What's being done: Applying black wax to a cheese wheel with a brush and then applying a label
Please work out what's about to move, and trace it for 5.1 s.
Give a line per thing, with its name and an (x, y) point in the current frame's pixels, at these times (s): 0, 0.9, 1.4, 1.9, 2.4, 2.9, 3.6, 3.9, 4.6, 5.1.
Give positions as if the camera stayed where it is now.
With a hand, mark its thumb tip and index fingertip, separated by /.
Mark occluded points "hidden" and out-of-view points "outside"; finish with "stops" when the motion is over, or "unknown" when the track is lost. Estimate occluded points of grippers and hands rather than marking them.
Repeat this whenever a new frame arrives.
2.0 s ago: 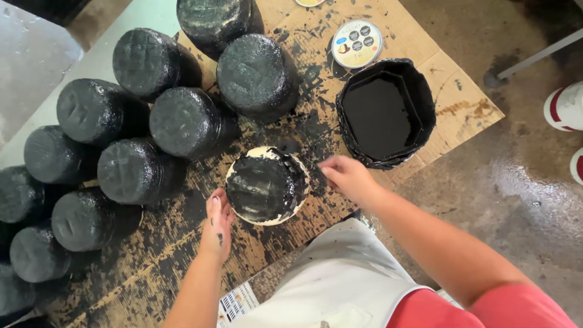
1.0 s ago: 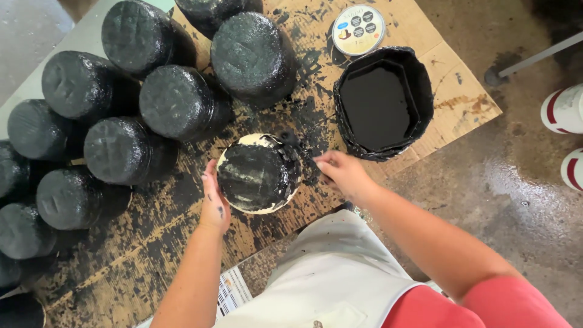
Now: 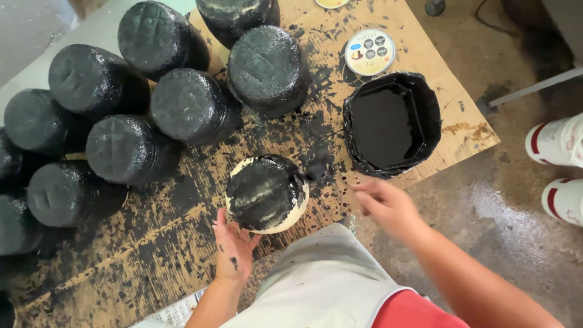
small black paint roller: (316, 170) (371, 132) (375, 117) (323, 191) (314, 196) (309, 201) (311, 196) (321, 163) (311, 194) (310, 197)
left hand: (211, 220)/(221, 206) (212, 223)/(222, 210) (213, 226)/(223, 211) (203, 239)/(217, 221) (195, 241)/(213, 221) (200, 213)/(214, 201) (204, 181)/(221, 175) (203, 187)/(219, 176) (206, 191)/(231, 177) (203, 185)/(228, 174)
right hand: (358, 196)/(354, 191) (408, 167)/(406, 158) (403, 159)/(403, 150) (355, 231)/(352, 226) (339, 230)/(341, 233) (335, 236)/(331, 232) (334, 230)/(334, 228) (350, 202)/(353, 192) (333, 225)/(331, 228) (333, 225)/(330, 230)

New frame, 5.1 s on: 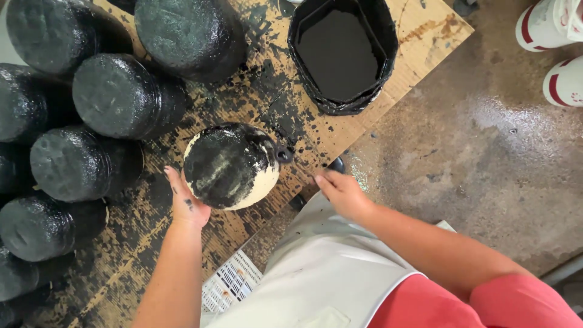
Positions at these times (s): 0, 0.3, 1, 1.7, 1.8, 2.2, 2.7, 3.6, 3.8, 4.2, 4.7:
partly black-coated cheese wheel: (231, 167) (232, 169) (237, 172) (236, 168) (237, 168) (236, 171) (236, 171) (235, 185) stops
small black paint roller: (285, 156) (255, 123) (274, 156) (259, 151) (261, 131) (315, 137) (308, 151) (255, 138) (259, 120) (314, 59) (341, 44)
left hand: (165, 175)/(191, 157) (170, 187)/(192, 163) (180, 206)/(198, 188) (171, 190)/(196, 170) (173, 187)/(197, 169) (237, 227)/(173, 196) (171, 185)/(158, 158) (230, 240)/(182, 214) (238, 233)/(186, 213) (231, 226)/(193, 213) (227, 224)/(193, 211)
right hand: (316, 178)/(316, 183) (294, 143)/(295, 145) (311, 183)/(317, 187) (304, 177)/(310, 188) (305, 157)/(304, 160) (347, 169)/(342, 169) (345, 181)/(340, 178) (297, 154)/(292, 149) (309, 137)/(304, 129) (362, 76)/(362, 73) (389, 74)/(380, 78)

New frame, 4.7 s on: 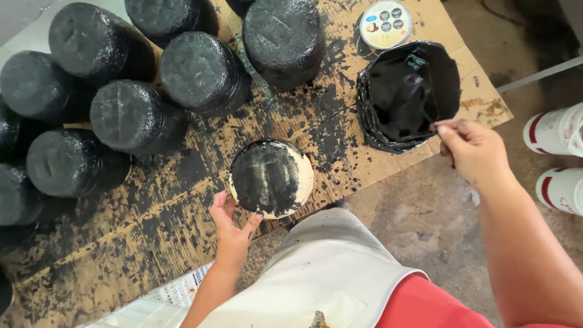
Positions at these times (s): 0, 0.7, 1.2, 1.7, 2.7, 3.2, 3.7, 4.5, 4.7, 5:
small black paint roller: (410, 93) (312, 163) (301, 169) (305, 163) (304, 149) (312, 172) (316, 188) (292, 209) (297, 190) (302, 204)
left hand: (257, 215)/(227, 193) (259, 217)/(222, 198) (258, 215)/(223, 194) (255, 221)/(218, 197) (255, 215)/(224, 192) (259, 216)/(226, 192) (240, 233)/(214, 204) (204, 263)/(192, 234) (208, 260)/(196, 233) (218, 256)/(204, 227)
right hand: (444, 129)/(434, 129) (357, 194)/(360, 190) (334, 202)/(346, 209) (342, 189)/(339, 188) (335, 174)/(330, 175) (343, 204)/(340, 208) (335, 228)/(332, 223) (304, 258)/(305, 245) (310, 232)/(319, 249) (316, 250)/(316, 248)

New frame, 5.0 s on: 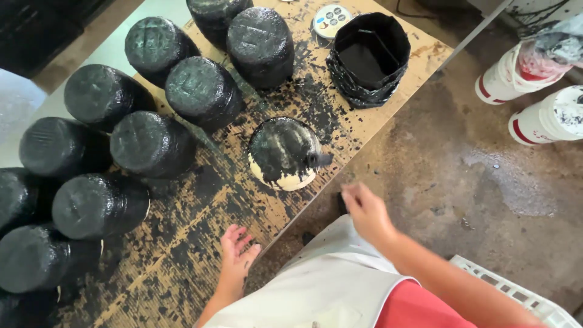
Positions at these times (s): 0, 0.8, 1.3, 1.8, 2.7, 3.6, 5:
small black paint roller: (320, 160) (322, 141) (285, 103) (360, 57) (371, 43) (281, 105) (300, 114)
left hand: (257, 246)/(236, 227) (271, 179)/(250, 172) (292, 186)/(272, 181) (285, 190)/(273, 184) (277, 203)/(262, 197) (268, 222)/(253, 216) (278, 202)/(266, 197)
right hand: (347, 195)/(346, 196) (358, 157)/(355, 156) (320, 107)/(317, 112) (390, 68)/(392, 70) (409, 73)/(410, 73) (321, 119)/(325, 123) (329, 131)/(327, 137)

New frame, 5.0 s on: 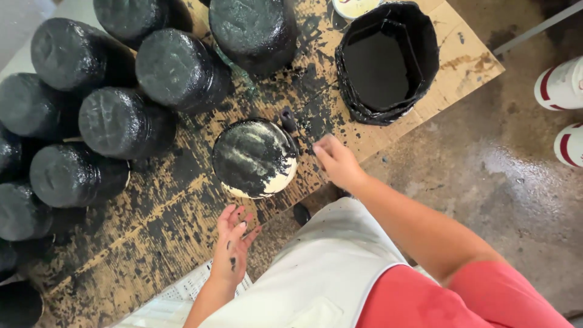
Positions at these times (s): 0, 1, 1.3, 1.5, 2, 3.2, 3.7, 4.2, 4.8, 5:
small black paint roller: (288, 120) (271, 197) (249, 192) (240, 194) (222, 176) (276, 193) (288, 191) (272, 188) (249, 192) (216, 169)
left hand: (240, 223)/(234, 207) (202, 258)/(200, 236) (185, 273)/(189, 249) (178, 278)/(182, 252) (182, 274)/(186, 246) (187, 278)/(190, 255) (187, 279)/(190, 255) (192, 276)/(195, 250) (190, 274)/(193, 251) (191, 270)/(196, 243)
right hand: (316, 149)/(315, 152) (301, 220)/(301, 212) (284, 219)/(287, 216) (278, 218)/(282, 211) (262, 202)/(266, 201) (305, 226)/(309, 219) (316, 221)/(323, 221) (302, 224)/(308, 219) (281, 217)/(289, 212) (253, 197)/(258, 200)

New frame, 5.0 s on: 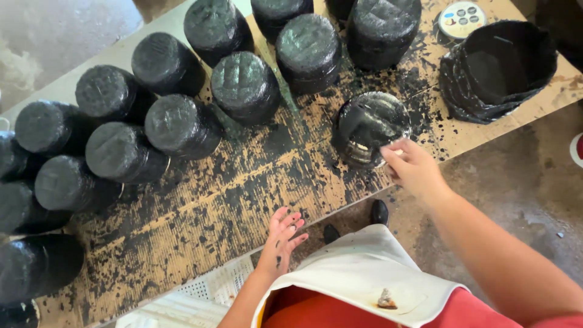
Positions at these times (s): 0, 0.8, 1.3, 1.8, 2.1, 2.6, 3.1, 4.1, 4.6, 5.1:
small black paint roller: (351, 123) (412, 139) (396, 160) (412, 130) (365, 172) (426, 108) (492, 66) (506, 59) (392, 149) (418, 115)
left hand: (292, 225)/(286, 208) (313, 217)/(304, 204) (328, 215)/(317, 204) (344, 208)/(329, 198) (357, 204)/(341, 195) (370, 199)/(351, 191) (371, 198)/(355, 189) (364, 204)/(348, 196) (355, 213)/(340, 204) (356, 214)/(337, 205)
right hand: (383, 151)/(385, 156) (462, 153)/(461, 152) (442, 169)/(439, 166) (452, 151)/(456, 154) (407, 182)/(405, 179) (471, 130)/(468, 130) (528, 93)/(525, 96) (545, 92)/(549, 111) (445, 152)/(438, 150) (472, 118)/(470, 118)

